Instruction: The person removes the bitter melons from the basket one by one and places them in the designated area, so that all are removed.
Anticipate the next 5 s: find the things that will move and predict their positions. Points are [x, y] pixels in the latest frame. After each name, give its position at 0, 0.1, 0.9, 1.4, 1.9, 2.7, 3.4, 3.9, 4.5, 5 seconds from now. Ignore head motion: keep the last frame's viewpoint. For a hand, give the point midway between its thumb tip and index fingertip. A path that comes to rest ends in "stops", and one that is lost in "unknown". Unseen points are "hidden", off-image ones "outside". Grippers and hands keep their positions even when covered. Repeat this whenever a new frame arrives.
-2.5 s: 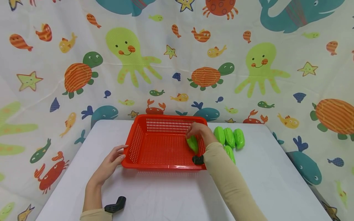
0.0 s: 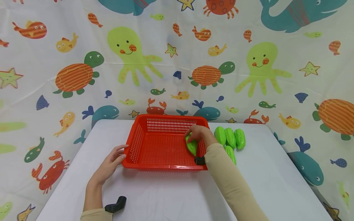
green bitter melon: [191, 145] [191, 145] [186, 134] [191, 126] [205, 130] [233, 142] [249, 154] [247, 161] [242, 162] [241, 162]
right hand: [183, 140] [183, 140] [178, 129] [184, 121] [199, 124] [230, 136] [245, 148] [240, 156] [236, 157] [236, 155]

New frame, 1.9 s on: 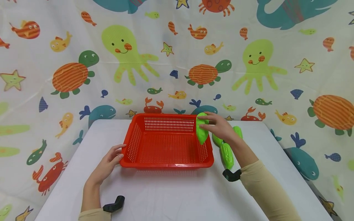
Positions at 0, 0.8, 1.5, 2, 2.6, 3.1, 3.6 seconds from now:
green bitter melon: [202, 128] [230, 139] [246, 151] [244, 159] [239, 160] stops
right hand: [196, 122] [227, 133] [242, 146] [238, 153] [233, 154] [234, 153] [236, 152]

